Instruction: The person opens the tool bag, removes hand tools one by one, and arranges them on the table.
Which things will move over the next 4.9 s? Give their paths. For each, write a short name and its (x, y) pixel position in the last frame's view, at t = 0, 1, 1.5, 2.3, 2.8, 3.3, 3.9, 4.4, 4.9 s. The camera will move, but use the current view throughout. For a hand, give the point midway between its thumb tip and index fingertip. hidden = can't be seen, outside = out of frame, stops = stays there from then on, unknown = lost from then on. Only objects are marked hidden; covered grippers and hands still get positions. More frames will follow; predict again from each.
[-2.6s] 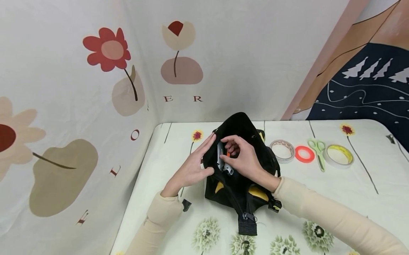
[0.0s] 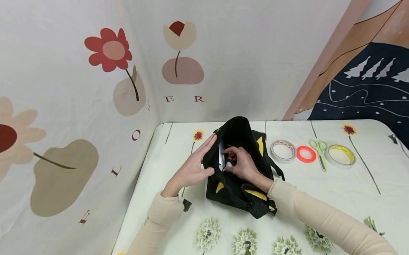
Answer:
black and orange electric screwdriver: (230, 157) (231, 158) (231, 157) (234, 157) (237, 157) (238, 155) (241, 157) (248, 154) (258, 151)
right hand: (220, 160) (224, 159) (225, 159) (227, 156) (230, 157) (232, 155) (236, 159) (243, 158) (252, 154)

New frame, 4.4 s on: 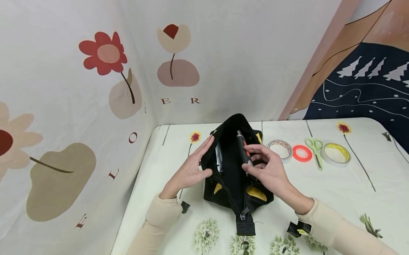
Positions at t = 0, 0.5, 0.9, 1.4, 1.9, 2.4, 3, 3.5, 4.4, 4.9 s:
black and orange electric screwdriver: (244, 154) (253, 152) (266, 150) (280, 148) (291, 146) (305, 145) (323, 143) (340, 142) (363, 146) (364, 148)
right hand: (239, 158) (248, 154) (260, 150) (273, 147) (285, 144) (299, 144) (318, 141) (335, 140) (359, 145) (362, 151)

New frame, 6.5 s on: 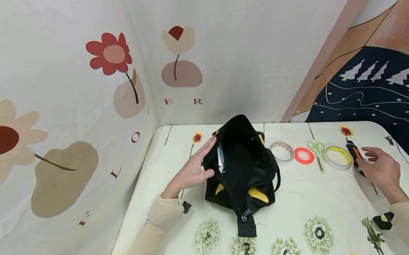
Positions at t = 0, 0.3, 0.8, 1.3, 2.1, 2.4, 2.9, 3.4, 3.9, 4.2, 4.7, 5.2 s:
right hand: (362, 155) (360, 146) (332, 139) (310, 139) (265, 145) (249, 149) (230, 143) (218, 146) (215, 156) (212, 161) (213, 162) (214, 165)

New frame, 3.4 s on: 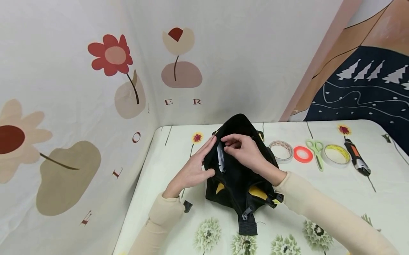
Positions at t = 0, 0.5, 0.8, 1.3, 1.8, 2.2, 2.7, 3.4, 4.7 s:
silver rotary cutter: (221, 158) (221, 158) (221, 158) (221, 158) (220, 158) (221, 157) (222, 155) (224, 154) (228, 152)
right hand: (218, 145) (215, 155) (212, 160) (213, 161) (214, 164) (215, 164) (218, 160) (218, 158) (224, 157)

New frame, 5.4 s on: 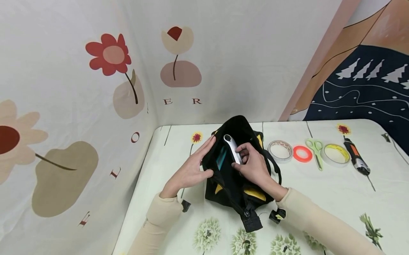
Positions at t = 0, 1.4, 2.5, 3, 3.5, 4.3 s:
silver rotary cutter: (233, 150) (258, 140) (300, 137) (317, 138) (337, 139) (365, 143)
right hand: (230, 158) (254, 150) (295, 145) (313, 144) (330, 147) (362, 151)

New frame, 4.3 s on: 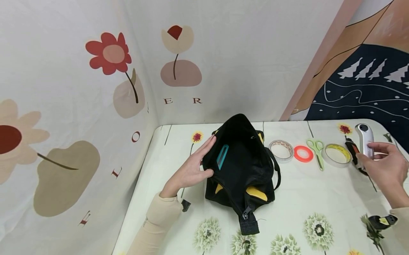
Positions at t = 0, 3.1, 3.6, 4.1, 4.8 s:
silver rotary cutter: (366, 144) (372, 159) stops

